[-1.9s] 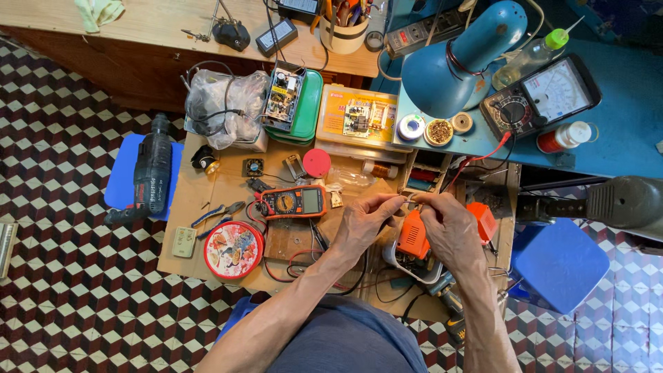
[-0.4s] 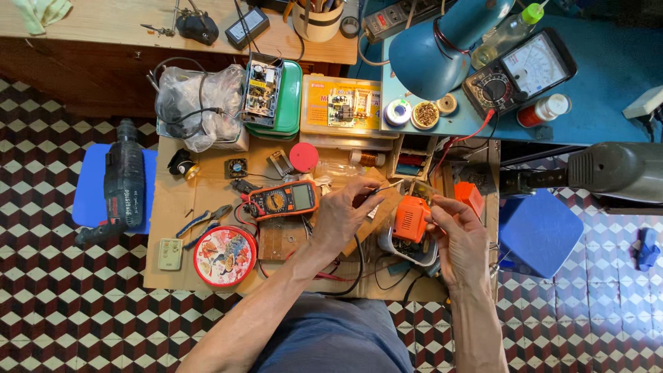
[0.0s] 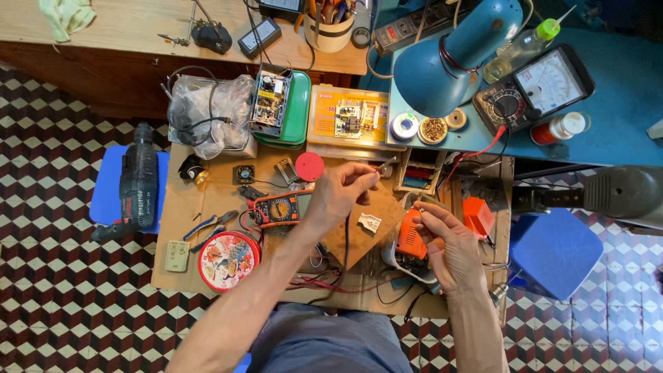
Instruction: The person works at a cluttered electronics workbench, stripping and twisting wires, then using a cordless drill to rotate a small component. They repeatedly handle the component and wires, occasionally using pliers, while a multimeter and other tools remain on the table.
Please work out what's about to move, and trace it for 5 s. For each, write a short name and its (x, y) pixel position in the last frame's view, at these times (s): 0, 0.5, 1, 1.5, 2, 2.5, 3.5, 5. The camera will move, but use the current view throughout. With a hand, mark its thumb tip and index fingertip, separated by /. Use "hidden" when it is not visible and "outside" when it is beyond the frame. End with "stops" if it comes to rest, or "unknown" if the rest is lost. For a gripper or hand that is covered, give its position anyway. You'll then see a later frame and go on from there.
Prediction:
black cable with metal-tipped wire ends: (347, 234) (332, 210) (347, 215) (343, 220) (340, 225) stops
small metal component: (418, 208) (419, 186) (407, 166) (404, 169) (401, 176) (400, 177) (398, 177) (396, 183)
left hand: (376, 175)/(378, 176) (377, 144)/(379, 150) (386, 167)/(387, 177) (385, 171)/(387, 180) (385, 174)/(387, 183) (384, 174)/(387, 183) (384, 174)/(387, 183) (386, 178)/(388, 190)
right hand: (430, 216)/(424, 204) (430, 185)/(425, 182) (423, 171)/(417, 167) (419, 164)/(412, 165) (416, 168)/(408, 170) (416, 168)/(407, 171) (412, 170)/(404, 172) (406, 178)/(400, 178)

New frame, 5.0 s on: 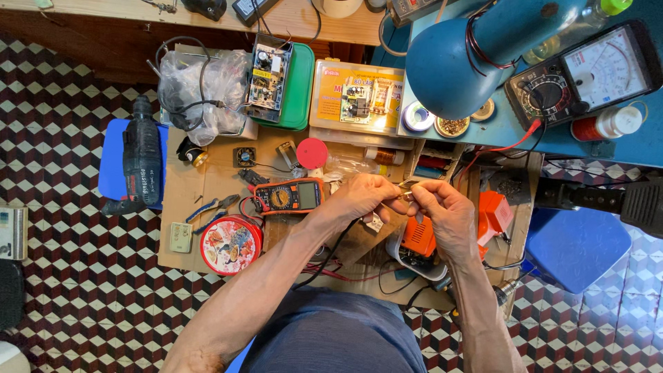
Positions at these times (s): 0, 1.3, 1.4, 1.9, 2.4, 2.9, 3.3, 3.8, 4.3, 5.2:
black cable with metal-tipped wire ends: (339, 240) (341, 240) (341, 240) (338, 242) (339, 246) (328, 262) (354, 236) (351, 227) (352, 224) (344, 225)
small metal component: (407, 194) hidden hidden hidden (402, 200) (403, 195) (406, 192) (405, 186) (402, 170) (410, 162)
left hand: (397, 188)/(398, 198) (401, 192)/(401, 203) (399, 192)/(400, 202) (395, 191)/(398, 205) (398, 186)/(398, 196) (393, 184)/(399, 182) (401, 183)/(401, 191) (396, 184)/(395, 170) (395, 170)/(399, 174) (397, 163)/(397, 167)
right hand: (419, 190)/(413, 188) (414, 202)/(413, 193) (414, 202)/(413, 195) (406, 201)/(405, 197) (410, 195)/(407, 197) (409, 190)/(406, 191) (412, 186)/(409, 186) (409, 179)/(406, 177) (410, 169)/(406, 169) (422, 156)/(423, 148)

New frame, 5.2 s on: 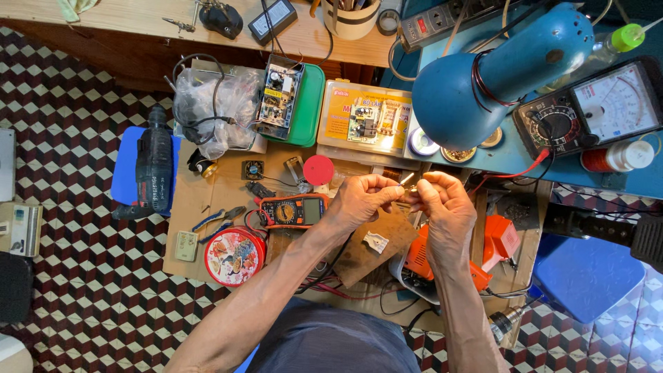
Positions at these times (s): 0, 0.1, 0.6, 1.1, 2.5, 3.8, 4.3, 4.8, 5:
black cable with metal-tipped wire ends: (343, 247) (343, 246) (343, 246) (341, 246) (339, 249) (329, 271) (405, 185) stops
right hand: (423, 183)/(425, 175) (421, 184)/(422, 174) (418, 184)/(419, 175) (415, 187)/(411, 184) (414, 193)/(410, 189) (415, 193)/(414, 191) (418, 194)/(416, 189) stops

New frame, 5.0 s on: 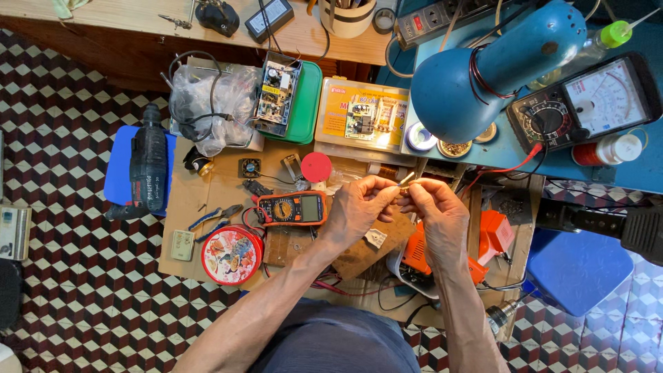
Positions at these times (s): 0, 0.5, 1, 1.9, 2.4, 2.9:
black cable with metal-tipped wire ends: (405, 179) (408, 177) (407, 180) (406, 182) (348, 257) (345, 261)
left hand: (394, 190)/(397, 189) (398, 188)/(403, 188) (395, 187)/(399, 189) (394, 191)/(400, 195) (390, 196)/(396, 201) (383, 204)/(388, 207)
right hand: (418, 188)/(412, 182) (421, 191)/(418, 187) (419, 189)/(415, 185) (418, 190)/(412, 185) (412, 198)/(405, 192) (409, 208)/(401, 201)

